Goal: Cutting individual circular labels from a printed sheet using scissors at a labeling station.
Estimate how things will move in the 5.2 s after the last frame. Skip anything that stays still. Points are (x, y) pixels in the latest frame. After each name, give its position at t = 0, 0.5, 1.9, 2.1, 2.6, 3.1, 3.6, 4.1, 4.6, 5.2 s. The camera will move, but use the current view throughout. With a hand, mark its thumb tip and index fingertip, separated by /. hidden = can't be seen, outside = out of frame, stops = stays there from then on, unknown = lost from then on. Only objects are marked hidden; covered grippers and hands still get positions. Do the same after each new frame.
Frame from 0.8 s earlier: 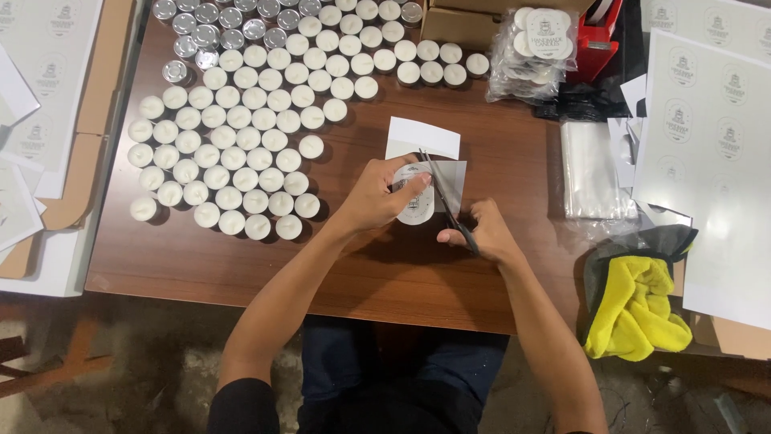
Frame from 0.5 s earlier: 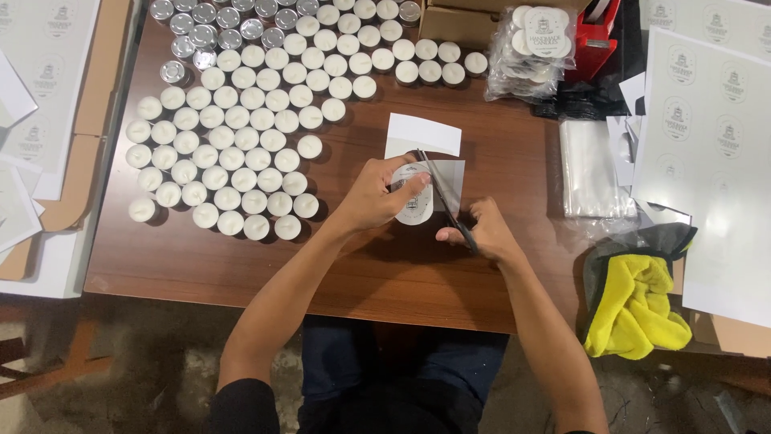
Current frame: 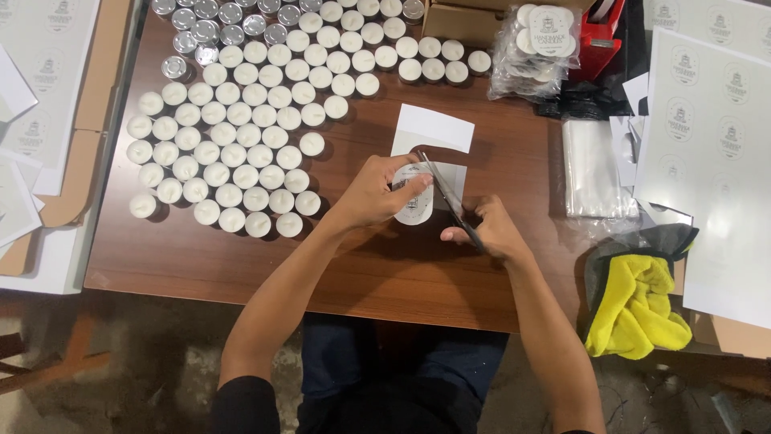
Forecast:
oval printed label: (413, 194) (414, 196) (410, 173) (414, 177) (417, 178) (418, 180) stops
left hand: (424, 182)/(427, 186) (426, 186)/(427, 188) (425, 173)/(428, 184) (430, 177)/(432, 187) (432, 179)/(437, 188) (433, 181)/(437, 191) (432, 186)/(436, 194) (431, 187)/(435, 196) (429, 194)/(433, 200) (428, 199)/(428, 208)

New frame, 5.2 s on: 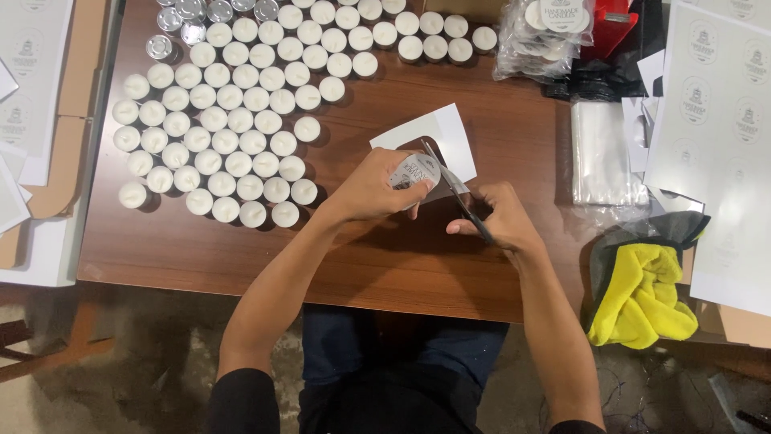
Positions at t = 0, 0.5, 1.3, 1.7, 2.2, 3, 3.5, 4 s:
black-handled scissors: (458, 197) (461, 194) (502, 164) (495, 173) (501, 175) stops
oval printed label: (414, 174) (412, 168) (428, 173) (420, 176) (419, 174) (409, 149) (405, 148) (423, 170)
white label paper offcut: (437, 146) (430, 181) (430, 181) (430, 181) (430, 181) (445, 171) (687, 102) (714, 164)
left hand: (429, 190)/(430, 199) (428, 184)/(428, 193) (421, 179)/(422, 184) (414, 174)/(420, 183) (414, 166)/(420, 173) (400, 145)/(403, 152) (397, 141)/(396, 152) (416, 164)/(405, 169)
right hand: (444, 228)/(471, 224) (446, 223)/(471, 217) (504, 189)/(521, 187) (493, 205)/(508, 195) (442, 197)/(466, 180) (463, 186)/(479, 176) (718, 150)/(743, 148) (733, 170)/(761, 172)

